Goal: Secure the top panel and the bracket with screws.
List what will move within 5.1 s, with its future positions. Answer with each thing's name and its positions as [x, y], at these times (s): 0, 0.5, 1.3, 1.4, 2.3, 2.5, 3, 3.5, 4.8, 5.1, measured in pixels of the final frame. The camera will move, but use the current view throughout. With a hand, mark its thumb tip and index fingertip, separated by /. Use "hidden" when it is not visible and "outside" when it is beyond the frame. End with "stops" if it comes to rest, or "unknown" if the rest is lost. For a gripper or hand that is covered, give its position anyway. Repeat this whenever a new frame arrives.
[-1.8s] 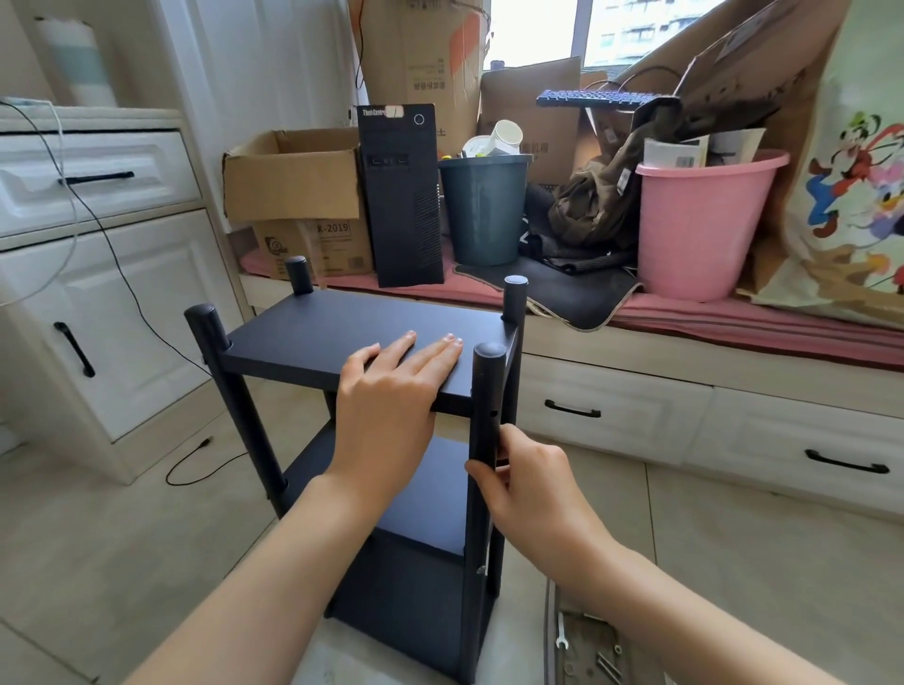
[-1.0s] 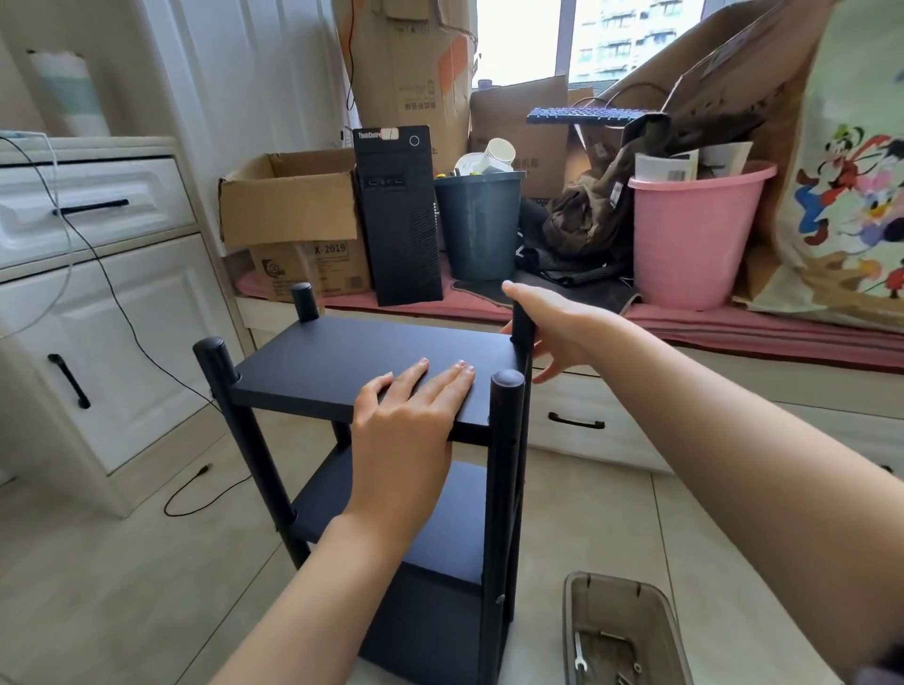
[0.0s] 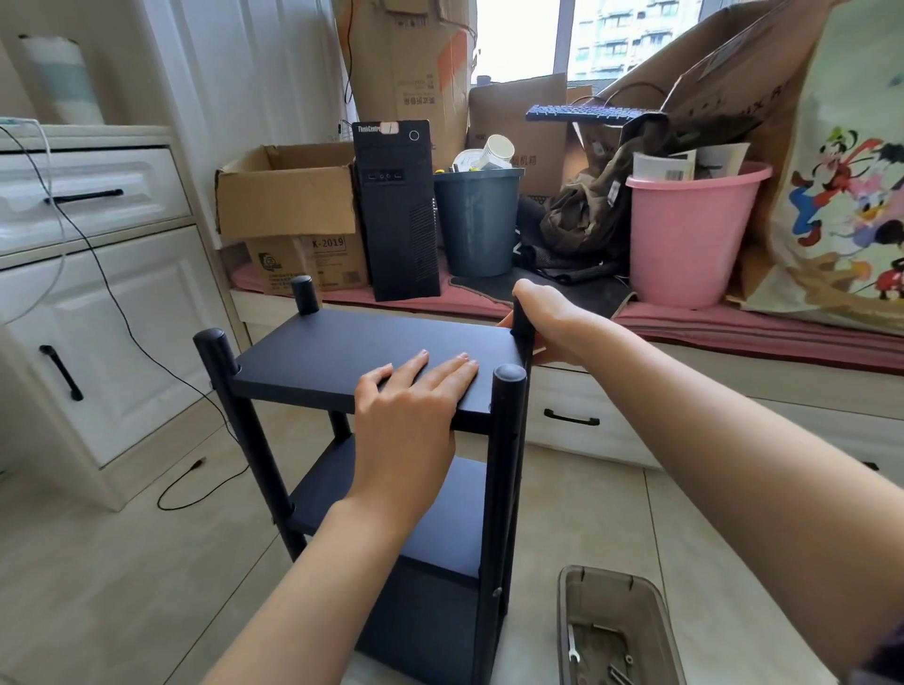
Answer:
black three-tier shelf rack: [417, 506] [415, 505] [418, 503] [419, 501] [417, 508] [413, 507] [423, 504] [448, 498] [504, 486] [505, 484]
left hand: [419, 420]/[459, 368] [421, 424]/[461, 369] [433, 423]/[462, 374] [437, 425]/[463, 374] [430, 411]/[464, 360] [431, 411]/[463, 363] [528, 444]/[487, 366] [550, 425]/[505, 375] [542, 415]/[509, 384] [541, 416]/[510, 385]
right hand: [518, 298]/[495, 332] [572, 370]/[550, 374] [496, 469]/[491, 451] [497, 469]/[494, 440] [480, 349]/[475, 372] [492, 343]/[484, 377] [505, 345]/[493, 359] [616, 475]/[600, 489] [620, 654]/[606, 660] [614, 648]/[599, 654]

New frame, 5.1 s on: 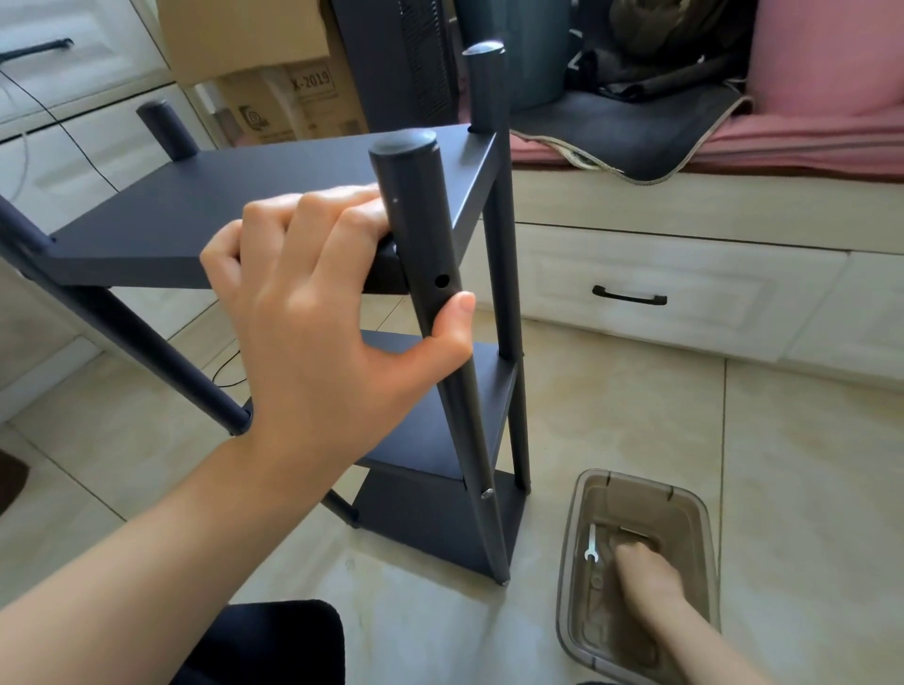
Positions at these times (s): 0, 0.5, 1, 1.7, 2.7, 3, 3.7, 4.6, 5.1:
black three-tier shelf rack: [384, 387] [364, 403] [274, 438] [208, 446] [211, 449] [197, 453] [216, 451] [221, 449] [209, 455]
silver screw: hidden hidden [529, 430] [393, 380] [391, 371] [383, 359] [381, 354] [384, 363] [387, 349]
left hand: [450, 275]/[408, 224] [455, 276]/[416, 237] [434, 326]/[402, 271] [287, 304]/[395, 347] [345, 288]/[403, 314] [337, 288]/[397, 316] [342, 289]/[412, 306] [337, 286]/[411, 304] [338, 289]/[401, 313]
right hand: [637, 556]/[621, 557] [623, 540]/[621, 543] [549, 427]/[547, 422] [395, 424]/[428, 425] [383, 411]/[409, 416] [366, 379]/[392, 387] [355, 374]/[396, 394] [393, 354]/[387, 351] [394, 350]/[388, 364]

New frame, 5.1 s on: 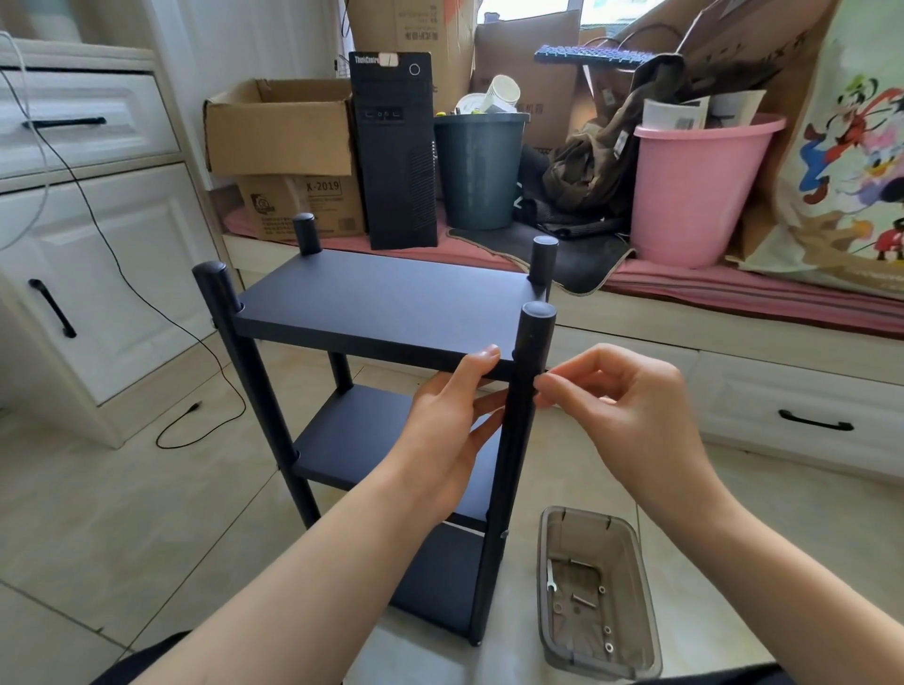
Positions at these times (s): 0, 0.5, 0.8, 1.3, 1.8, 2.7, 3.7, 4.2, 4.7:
black three-tier shelf rack: [398, 446] [400, 446] [400, 445] [408, 442] [410, 442] [464, 438] [506, 414] [496, 417] [451, 439]
silver screw: [538, 379] [538, 381] [536, 379] [539, 375] [540, 371] [538, 370] [542, 368] [550, 366] [557, 365]
small metal nut: [602, 590] [602, 590] [602, 590] [602, 590] [602, 590] [602, 590] hidden hidden [566, 486]
left hand: [489, 350]/[506, 366] [491, 350]/[507, 366] [491, 351]/[511, 366] [488, 360]/[471, 372] [540, 375]/[508, 326] [540, 360]/[509, 334] [546, 351]/[510, 334] [549, 358]/[528, 345] [560, 360]/[527, 327]
right hand: [536, 380]/[545, 385] [538, 382]/[544, 381] [535, 376]/[548, 371] [541, 374]/[566, 305] [545, 370]/[556, 325] [600, 533]/[594, 525] [595, 580]/[585, 578] [592, 571]/[583, 570] [561, 488]/[562, 483]

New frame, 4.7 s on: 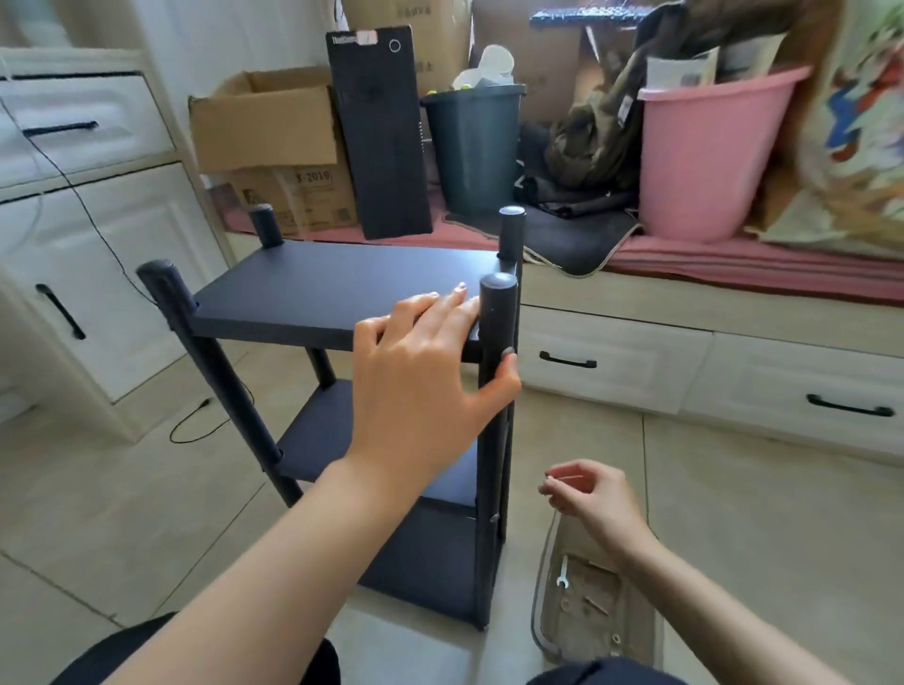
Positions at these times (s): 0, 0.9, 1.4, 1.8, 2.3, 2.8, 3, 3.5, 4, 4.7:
black three-tier shelf rack: [388, 438] [336, 431] [234, 409] [121, 456] [213, 504] [307, 507] [311, 504] [304, 496] [298, 496] [312, 487]
silver screw: [508, 353] [434, 320] [226, 246] outside [29, 513] [164, 579] [163, 582] [166, 583] [147, 587] [158, 584]
small metal nut: [548, 482] hidden hidden hidden hidden hidden hidden hidden hidden [183, 539]
left hand: [506, 348]/[480, 313] [425, 317]/[411, 270] [207, 240]/[219, 262] outside/[4, 322] [10, 526]/[40, 516] [161, 586]/[160, 556] [163, 586]/[161, 593] [168, 589]/[147, 594] [153, 592]/[158, 506] [167, 588]/[185, 520]
right hand: [543, 484]/[545, 478] [433, 352]/[425, 372] [289, 291]/[291, 317] [119, 314]/[122, 337] [119, 462]/[137, 466] [214, 519]/[231, 520] [222, 517]/[239, 525] [147, 527]/[172, 537] [165, 518]/[177, 541] [196, 550]/[200, 554]

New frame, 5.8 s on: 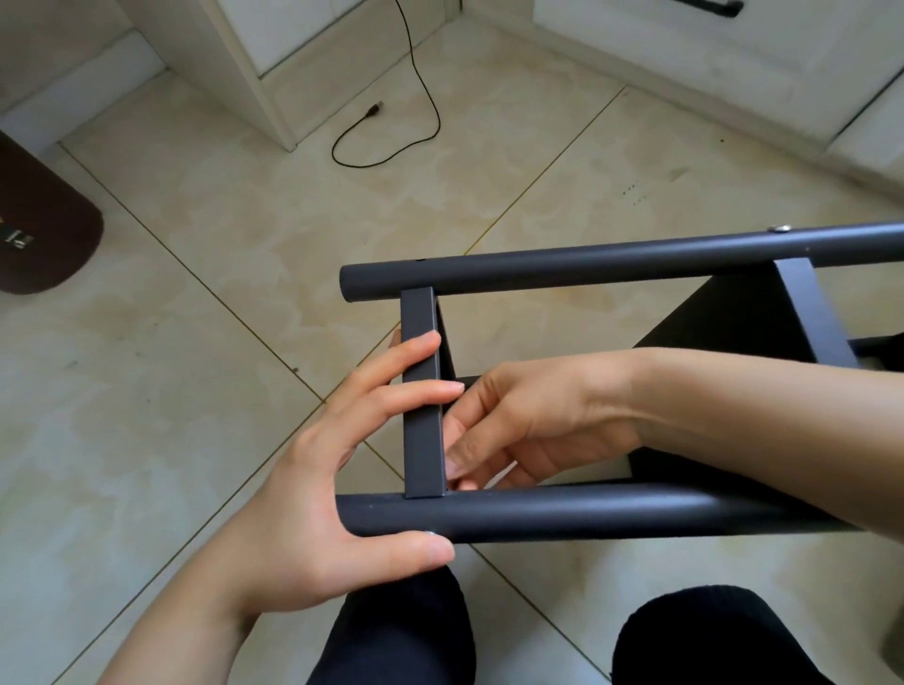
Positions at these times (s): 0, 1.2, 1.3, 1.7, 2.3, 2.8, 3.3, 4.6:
right hand: [441, 478]/[439, 481] [429, 470]/[427, 490] [433, 471]/[426, 488] [428, 465]/[425, 482] [436, 468]/[428, 485] stops

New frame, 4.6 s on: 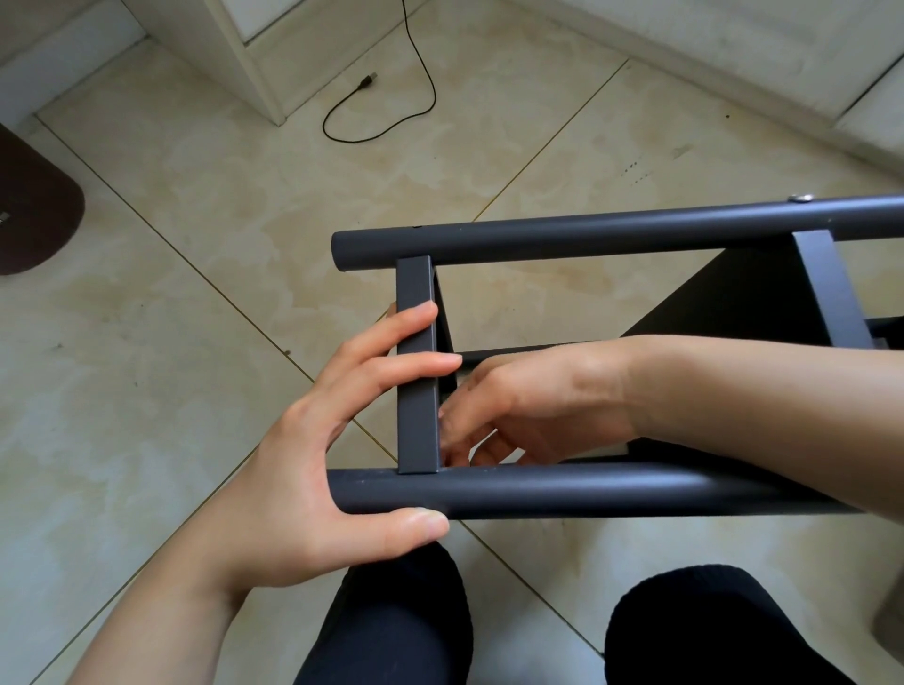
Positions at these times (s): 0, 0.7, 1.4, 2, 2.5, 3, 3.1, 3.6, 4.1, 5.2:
black three-tier shelf rack: [729, 363] [730, 364] [729, 363] [730, 363] [732, 365] [795, 389] [792, 397] [812, 421] [827, 401] hidden
left hand: [438, 514]/[454, 360] [440, 512]/[456, 361] [442, 512]/[457, 360] [440, 512]/[456, 363] [438, 512]/[458, 365] [443, 513]/[422, 315] [445, 509]/[381, 312] [446, 510]/[427, 419] [394, 388]/[413, 350] unknown
right hand: [431, 456]/[433, 473] [427, 452]/[439, 469] [430, 446]/[418, 463] [427, 449]/[427, 466] [428, 450]/[449, 465] [480, 440]/[474, 471] [503, 443]/[484, 467] [578, 496]/[525, 444] [606, 429]/[533, 389] unknown

